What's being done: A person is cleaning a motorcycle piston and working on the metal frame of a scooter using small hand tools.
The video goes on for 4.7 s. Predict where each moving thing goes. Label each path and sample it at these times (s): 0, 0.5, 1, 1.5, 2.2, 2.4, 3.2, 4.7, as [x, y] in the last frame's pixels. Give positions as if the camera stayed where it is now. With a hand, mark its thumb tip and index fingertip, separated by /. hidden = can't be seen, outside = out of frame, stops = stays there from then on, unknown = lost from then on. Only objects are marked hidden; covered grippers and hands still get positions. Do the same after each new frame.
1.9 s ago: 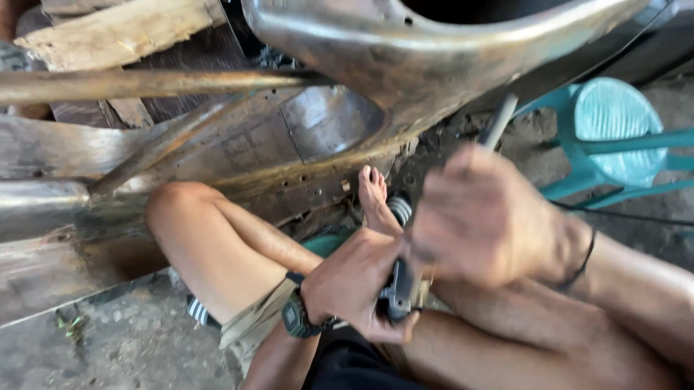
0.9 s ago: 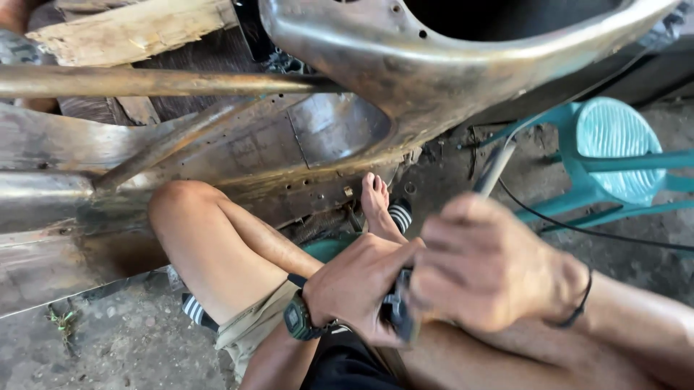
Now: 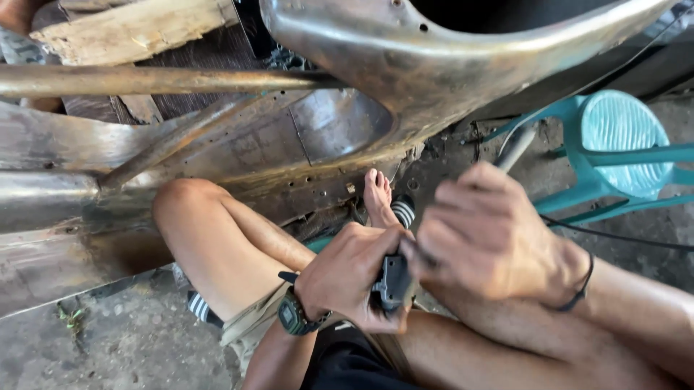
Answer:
grey metal piston: [391, 284] [392, 290] [396, 293] [395, 299] [396, 299] [396, 304] [396, 298] [401, 300]
long hand scraping tool: [461, 211] [462, 233] [450, 246] [448, 254] [455, 249] [453, 256] [456, 240] [471, 216]
left hand: [406, 306]/[405, 262] [404, 300]/[408, 261] [413, 306]/[405, 266] [406, 322]/[406, 270] [422, 321]/[409, 272] [421, 329]/[412, 272] [419, 324]/[424, 258] [419, 324]/[420, 278]
right hand: [401, 242]/[443, 252] [408, 280]/[450, 284] [403, 301]/[450, 297] [400, 311]/[443, 306] [406, 300]/[454, 296] [406, 291]/[451, 293] [404, 288]/[444, 293] [412, 255]/[462, 263]

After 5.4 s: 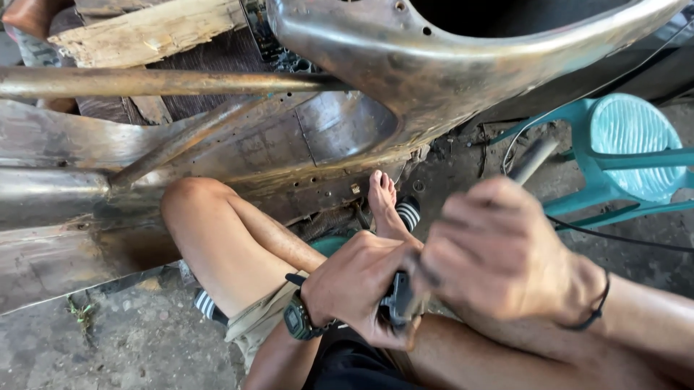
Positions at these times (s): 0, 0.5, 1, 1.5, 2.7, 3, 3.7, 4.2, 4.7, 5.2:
grey metal piston: [397, 299] [399, 295] [397, 296] [377, 228] [348, 204] [360, 212] [351, 210] [393, 238] [398, 247] [391, 244]
long hand scraping tool: [472, 222] [468, 217] [467, 220] [465, 205] [442, 222] [428, 250] [440, 242] [482, 205] [464, 233] [466, 228]
left hand: [417, 328]/[415, 280] [416, 313]/[409, 275] [419, 323]/[408, 273] [417, 249]/[382, 186] [320, 197]/[325, 164] [344, 216]/[336, 182] [331, 210]/[335, 182] [370, 194]/[383, 187] [392, 200]/[415, 215] [383, 198]/[405, 200]
right hand: [406, 265]/[455, 273] [411, 262]/[467, 263] [404, 258]/[444, 271] [441, 220]/[441, 206] [427, 238]/[426, 215] [398, 258]/[407, 238] [424, 240]/[416, 227] [420, 218]/[461, 227] [414, 259]/[448, 272] [415, 252]/[446, 262]

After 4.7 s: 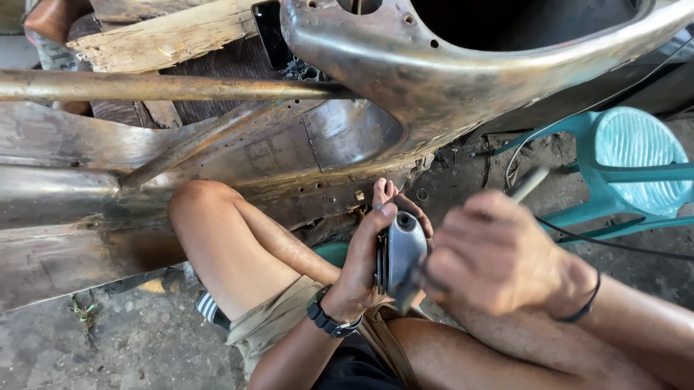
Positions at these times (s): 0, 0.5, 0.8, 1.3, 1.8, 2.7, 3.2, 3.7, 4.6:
grey metal piston: [401, 253] [395, 251] [393, 253] [382, 251] [387, 252] [380, 256] [376, 259] [372, 257] [363, 255]
long hand scraping tool: [466, 241] [469, 236] [467, 236] [459, 247] [454, 255] [462, 258] [463, 256] [459, 262] [453, 247]
left hand: [396, 207]/[418, 223] [387, 205]/[408, 208] [383, 209]/[406, 214] [371, 209]/[392, 212] [378, 210]/[396, 220] [374, 211]/[393, 226] [370, 215]/[386, 225] [365, 217]/[382, 221] [354, 211]/[370, 219]
right hand: [417, 265]/[450, 279] [418, 258]/[448, 270] [409, 260]/[442, 261] [410, 270]/[424, 270] [413, 266]/[423, 271] [420, 269]/[424, 261] [410, 267]/[428, 260] [424, 266]/[415, 266] [394, 277]/[419, 246]

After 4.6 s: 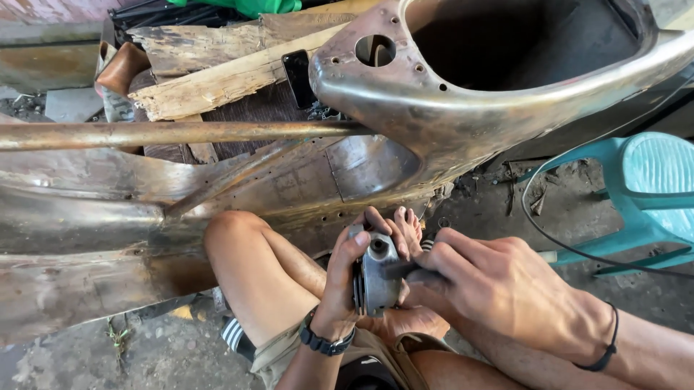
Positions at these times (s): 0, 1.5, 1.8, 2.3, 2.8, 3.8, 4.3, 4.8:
grey metal piston: [377, 274] [346, 260] [357, 260] [368, 260] [379, 262] [359, 217] [308, 186] [313, 181]
long hand scraping tool: [464, 268] [442, 275] [437, 290] [449, 282] [454, 284] [540, 167] [616, 115] [535, 161]
left hand: [369, 233]/[384, 240] [348, 230]/[369, 233] [354, 232]/[372, 234] [360, 230]/[377, 228] [356, 229]/[375, 230] [342, 187]/[345, 193] [316, 192]/[300, 178] [314, 187]/[303, 168]
right hand: [408, 296]/[431, 266] [423, 279]/[413, 282] [406, 301]/[415, 306] [410, 290]/[418, 294] [412, 296]/[418, 294] [524, 160]/[535, 163] [615, 106]/[606, 110] [534, 153]/[533, 155]

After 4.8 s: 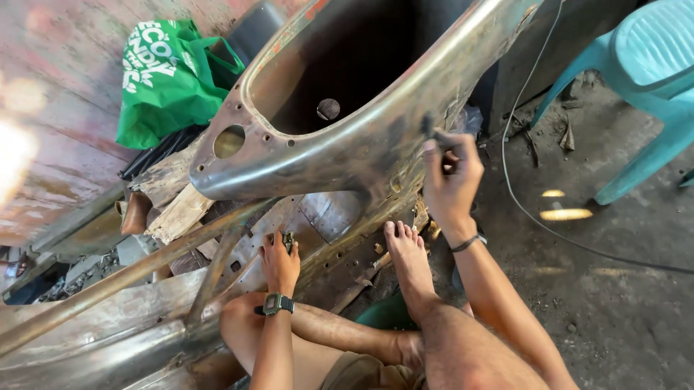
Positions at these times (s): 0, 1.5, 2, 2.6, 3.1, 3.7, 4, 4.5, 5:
grey metal piston: [286, 243] [295, 245] [299, 244] [302, 234] [296, 239] stops
long hand scraping tool: [441, 146] [377, 170] [382, 171] [381, 157] [395, 107] outside [414, 143] [397, 140] [371, 152]
left hand: [296, 245]/[281, 232] [305, 253]/[283, 235] [296, 241]/[288, 232] [306, 232]/[288, 217] [434, 288]/[440, 309] [415, 266]/[406, 283] [315, 214]/[311, 196] [327, 170]/[294, 142] [335, 159]/[297, 139]
right hand: [435, 140]/[437, 141] [363, 169]/[373, 175] [362, 165]/[373, 174] [363, 157]/[369, 159] [388, 113]/[387, 102] outside [400, 137]/[405, 143] [383, 135]/[389, 134] [356, 153]/[362, 153]

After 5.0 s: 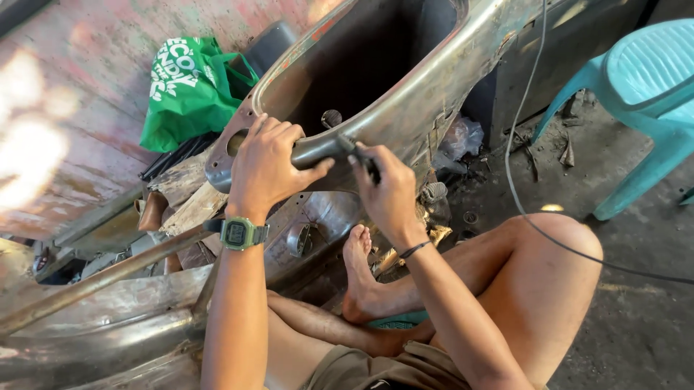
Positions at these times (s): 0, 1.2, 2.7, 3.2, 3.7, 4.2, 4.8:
long hand scraping tool: [363, 160] [383, 149] [383, 171] [387, 173] [387, 177] [370, 183] [380, 174]
left hand: [332, 166]/[299, 147] [293, 130]/[286, 154] [291, 130]/[284, 154] [291, 130]/[287, 153] [292, 130]/[289, 150] [289, 131]/[288, 153] [291, 132]/[286, 157]
right hand: [350, 161]/[356, 161] [377, 148]/[380, 152] [376, 166]/[380, 170] [380, 168]/[385, 172] [379, 172]/[385, 176] [358, 183]/[367, 189] [372, 172]/[376, 170]

